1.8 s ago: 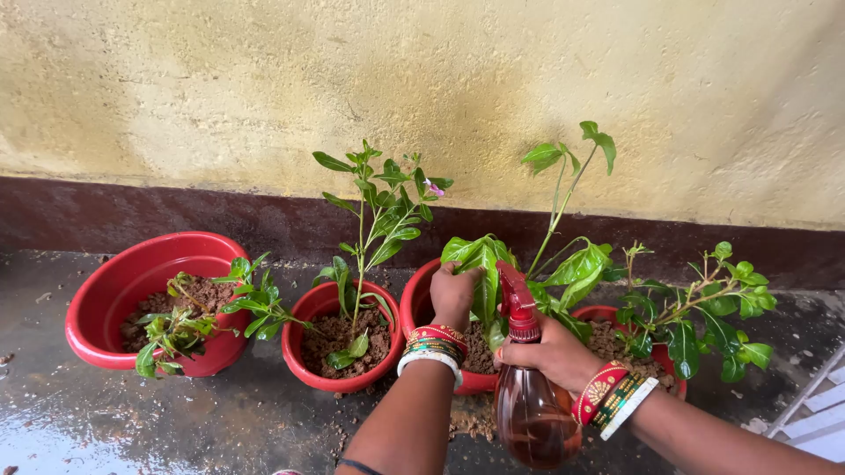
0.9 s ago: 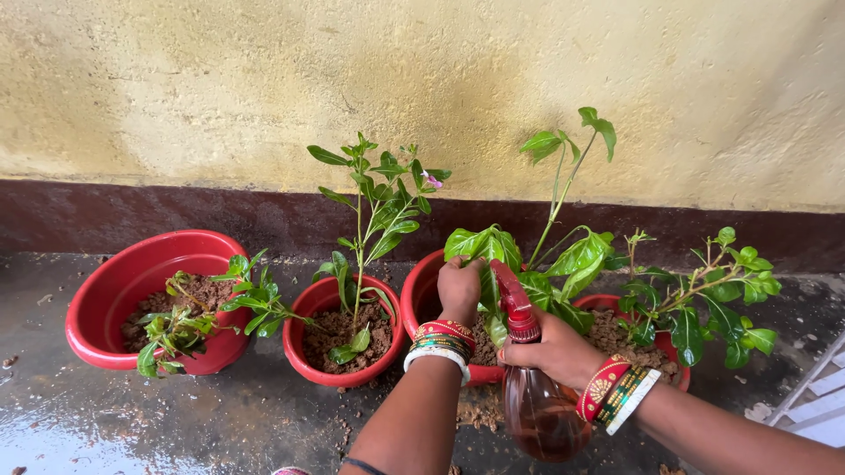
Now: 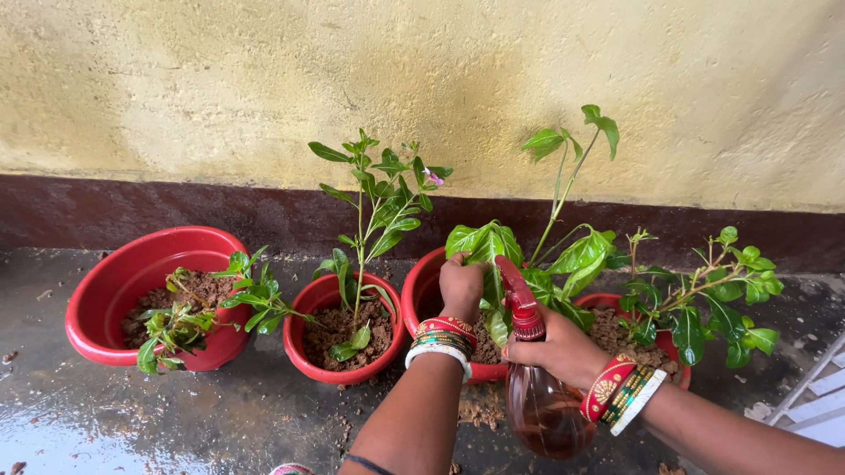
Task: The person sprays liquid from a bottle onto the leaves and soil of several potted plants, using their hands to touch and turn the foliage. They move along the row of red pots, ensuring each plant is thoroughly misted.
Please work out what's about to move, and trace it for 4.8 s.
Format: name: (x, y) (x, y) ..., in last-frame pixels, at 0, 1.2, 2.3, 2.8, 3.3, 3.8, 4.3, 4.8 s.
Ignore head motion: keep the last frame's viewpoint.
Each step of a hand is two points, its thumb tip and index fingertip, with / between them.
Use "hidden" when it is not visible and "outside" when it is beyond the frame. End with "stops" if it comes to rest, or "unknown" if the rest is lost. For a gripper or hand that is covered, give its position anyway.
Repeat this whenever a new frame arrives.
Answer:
amber spray bottle with red trigger head: (543, 383) (547, 382) (574, 369) (564, 378) (552, 400) (556, 407) (556, 407) (555, 379)
left hand: (487, 264)/(474, 251) (487, 267)/(472, 252) (497, 312)/(476, 298) (482, 298)/(486, 298) (466, 290)/(471, 295) (468, 290)/(469, 293) (469, 290)/(472, 292) (468, 299)/(467, 290)
right hand: (507, 353)/(508, 335) (513, 351)/(512, 329) (543, 336)/(545, 332) (531, 345)/(532, 339) (514, 373)/(509, 348) (515, 381)/(509, 362) (516, 379)/(508, 355) (517, 347)/(517, 327)

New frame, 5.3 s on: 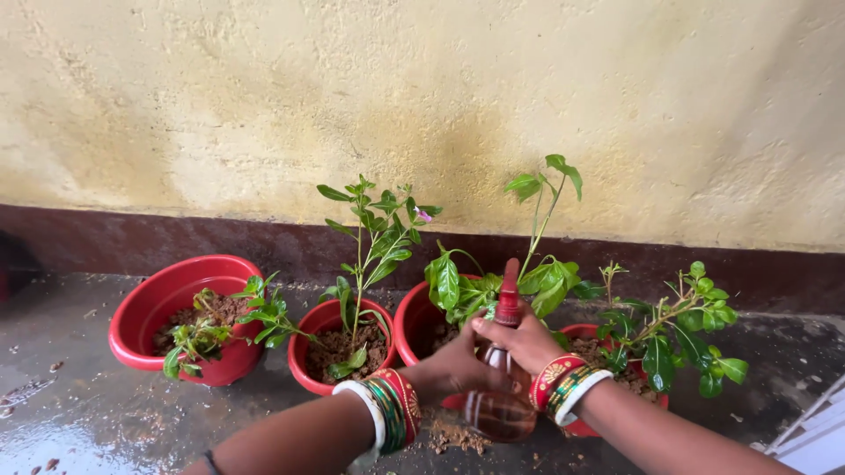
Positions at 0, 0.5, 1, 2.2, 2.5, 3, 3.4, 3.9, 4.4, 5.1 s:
amber spray bottle with red trigger head: (502, 369) (488, 367) (460, 340) (461, 335) (454, 340) (452, 342) stops
left hand: (512, 388)/(488, 311) (501, 342)/(492, 298) (477, 321)/(474, 278) (487, 323)/(479, 266) (480, 327)/(475, 274) (476, 329)/(472, 281) stops
right hand: (478, 323)/(486, 316) (465, 322)/(498, 294) (472, 290)/(469, 289) (562, 279)/(557, 253) (526, 244)/(522, 254) (503, 248)/(498, 259) (504, 247)/(495, 261) (502, 249)/(493, 260) (502, 251)/(493, 261) (501, 254)/(490, 267)

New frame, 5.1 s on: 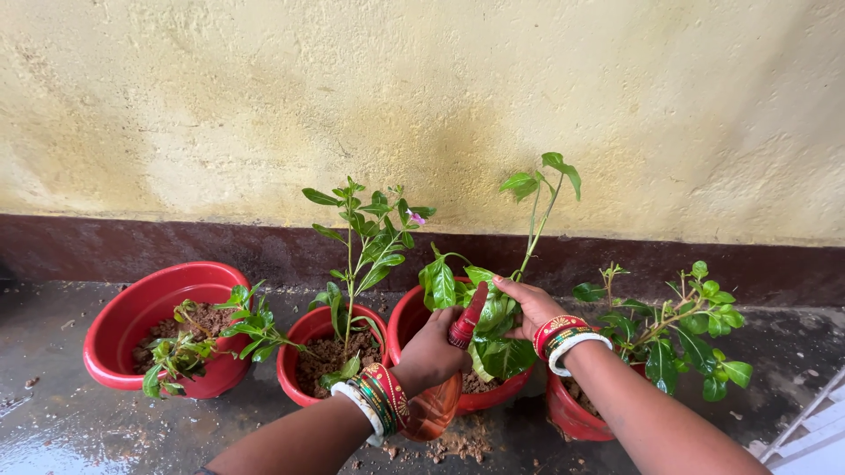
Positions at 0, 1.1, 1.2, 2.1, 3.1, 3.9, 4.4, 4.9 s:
amber spray bottle with red trigger head: (440, 379) (438, 381) (439, 381) (444, 382) (498, 367) (538, 357) (531, 363) (537, 384)
left hand: (469, 365)/(462, 310) (467, 370)/(462, 312) (468, 368)/(462, 311) (475, 370)/(466, 314) (530, 348)/(501, 275) (542, 401)/(497, 334) (509, 421)/(513, 336) (456, 331)/(448, 315)
right hand: (498, 276)/(487, 288) (500, 277)/(489, 288) (500, 276)/(491, 285) (500, 277)/(490, 288) (512, 333)/(508, 292) (534, 306)/(531, 311) (509, 337)/(512, 333) (499, 346)/(508, 340)

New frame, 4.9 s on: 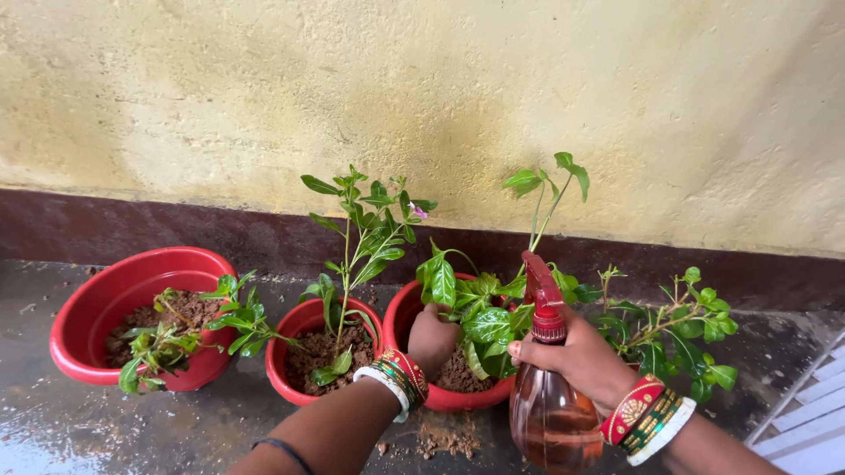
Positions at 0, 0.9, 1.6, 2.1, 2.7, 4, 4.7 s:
amber spray bottle with red trigger head: (553, 389) (530, 391) (529, 401) stops
left hand: (460, 327)/(450, 310) (452, 311)/(454, 276) (463, 294)/(466, 299) (457, 297)/(464, 296) (457, 302)/(465, 299) (465, 309)/(472, 301) (465, 310)/(473, 302)
right hand: (515, 349)/(522, 342) (486, 361)/(490, 322) (485, 368)/(489, 347) (486, 370)/(487, 345) (485, 372)/(487, 349) stops

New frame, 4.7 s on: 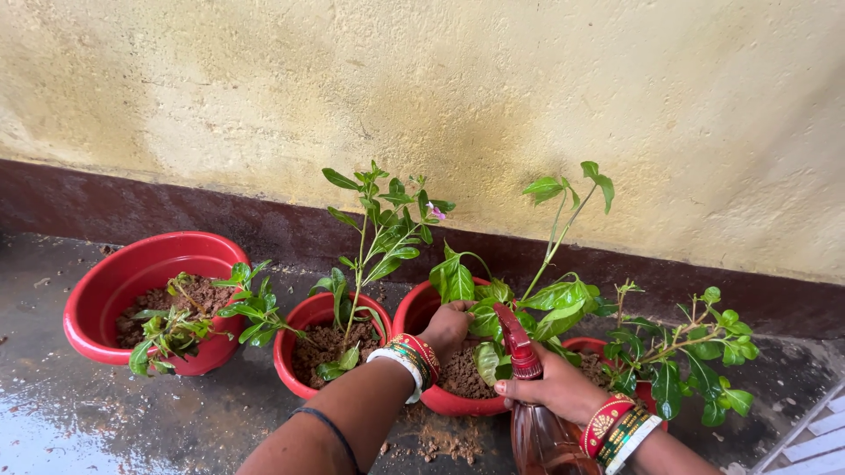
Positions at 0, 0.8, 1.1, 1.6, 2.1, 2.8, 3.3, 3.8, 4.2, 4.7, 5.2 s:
amber spray bottle with red trigger head: (544, 417) (551, 423) (553, 421) (554, 420) (547, 415) (534, 410) (524, 406) (526, 416) stops
left hand: (476, 315)/(485, 307) (478, 324)/(487, 305) (484, 325)/(488, 305) (484, 323)/(489, 306) (441, 288)/(418, 274) (441, 297)/(447, 299) (459, 304)/(462, 307) (460, 321)/(465, 292) (464, 323)/(464, 286) (469, 327)/(469, 289) (464, 326)/(471, 289)
right hand: (500, 386)/(499, 353) (505, 393)/(504, 361) (507, 389)/(506, 361) (508, 392)/(507, 360) (505, 385)/(508, 349) (491, 382)/(493, 352) (484, 374)/(488, 354) (486, 392)/(489, 356) stops

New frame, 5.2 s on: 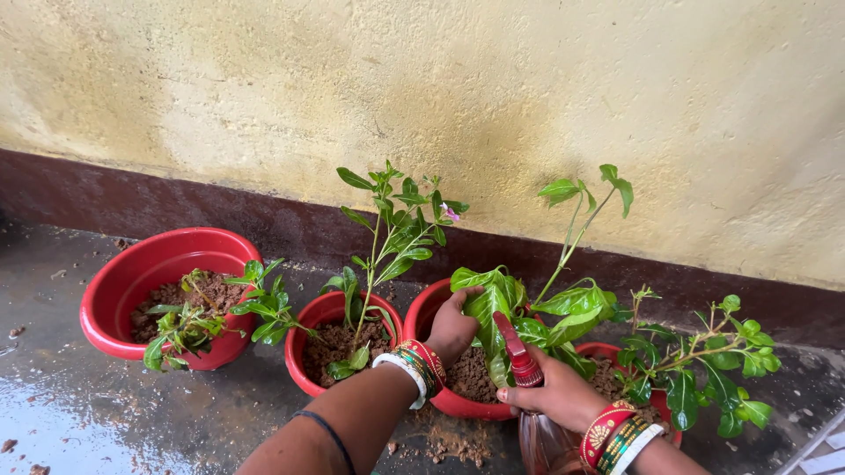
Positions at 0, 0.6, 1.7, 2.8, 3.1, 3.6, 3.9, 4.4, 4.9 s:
amber spray bottle with red trigger head: (544, 422) (553, 424) (612, 440) (567, 438) (568, 440) (569, 442) (591, 443) (668, 426) outside
left hand: (476, 326)/(483, 289) (475, 324)/(484, 289) (506, 354)/(521, 338) (480, 325)/(483, 329) (479, 327)/(480, 330) (480, 325)/(481, 331) (480, 325)/(480, 332) (453, 300)/(450, 286) (657, 327)/(662, 309)
right hand: (502, 397)/(503, 362) (510, 395)/(512, 362) (564, 394)/(569, 375) (520, 409)/(520, 366) (520, 415)/(520, 371) (520, 416)/(519, 373) (539, 412)/(539, 375) (627, 378)/(627, 359) (816, 418)/(815, 372)

